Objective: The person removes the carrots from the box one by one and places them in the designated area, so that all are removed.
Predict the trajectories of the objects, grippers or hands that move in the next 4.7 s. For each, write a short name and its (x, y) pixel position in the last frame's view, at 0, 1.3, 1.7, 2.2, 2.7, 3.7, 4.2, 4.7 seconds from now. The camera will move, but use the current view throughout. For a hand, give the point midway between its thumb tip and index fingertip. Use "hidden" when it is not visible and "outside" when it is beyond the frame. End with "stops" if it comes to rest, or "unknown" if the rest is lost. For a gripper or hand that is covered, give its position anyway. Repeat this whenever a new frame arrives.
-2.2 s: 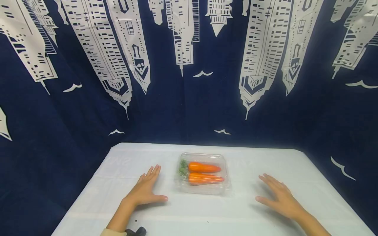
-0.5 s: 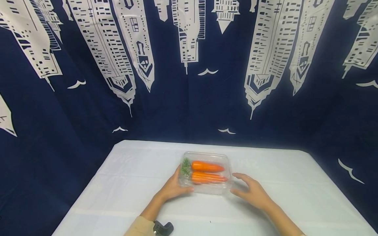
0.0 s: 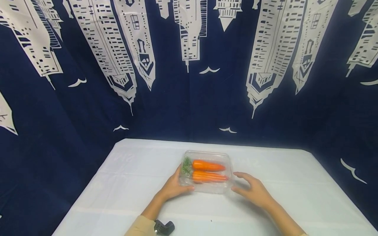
clear plastic clamshell box lid: (207, 170) (208, 151) (208, 145) (209, 137) (208, 134) stops
right hand: (237, 180) (238, 155) (239, 146) (236, 137) (233, 137) (231, 142) (232, 143) (225, 144)

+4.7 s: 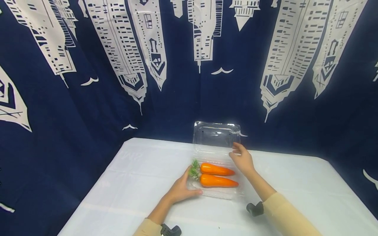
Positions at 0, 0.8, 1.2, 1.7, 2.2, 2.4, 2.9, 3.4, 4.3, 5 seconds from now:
orange carrot with green top: (216, 170) (216, 170) (214, 169) (215, 169) (215, 172) (215, 171) (216, 168) (217, 166) (224, 165) (240, 166)
right hand: (236, 148) (218, 164) (217, 166) (215, 169) (214, 173) (214, 173) (215, 169) (216, 167) (224, 166) (241, 165)

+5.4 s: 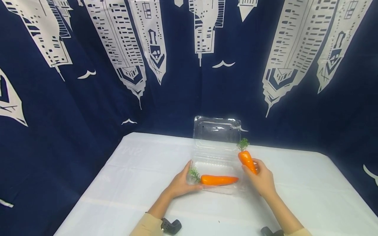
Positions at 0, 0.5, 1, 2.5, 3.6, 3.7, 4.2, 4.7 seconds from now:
orange carrot with green top: (250, 165) (261, 168) (272, 171) (282, 178) (277, 186) stops
right hand: (252, 163) (264, 168) (275, 170) (286, 177) (280, 169) (277, 167) (240, 162) (217, 176)

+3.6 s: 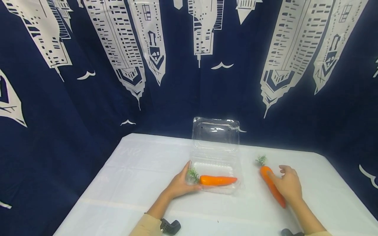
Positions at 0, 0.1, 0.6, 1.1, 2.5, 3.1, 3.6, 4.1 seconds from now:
orange carrot with green top: (217, 181) (217, 181) (217, 181) (216, 181) (224, 163) (240, 165) (250, 169) (255, 173)
right hand: (278, 169) (275, 167) (239, 163) (216, 177) (225, 157) (240, 158) (250, 162) (256, 166)

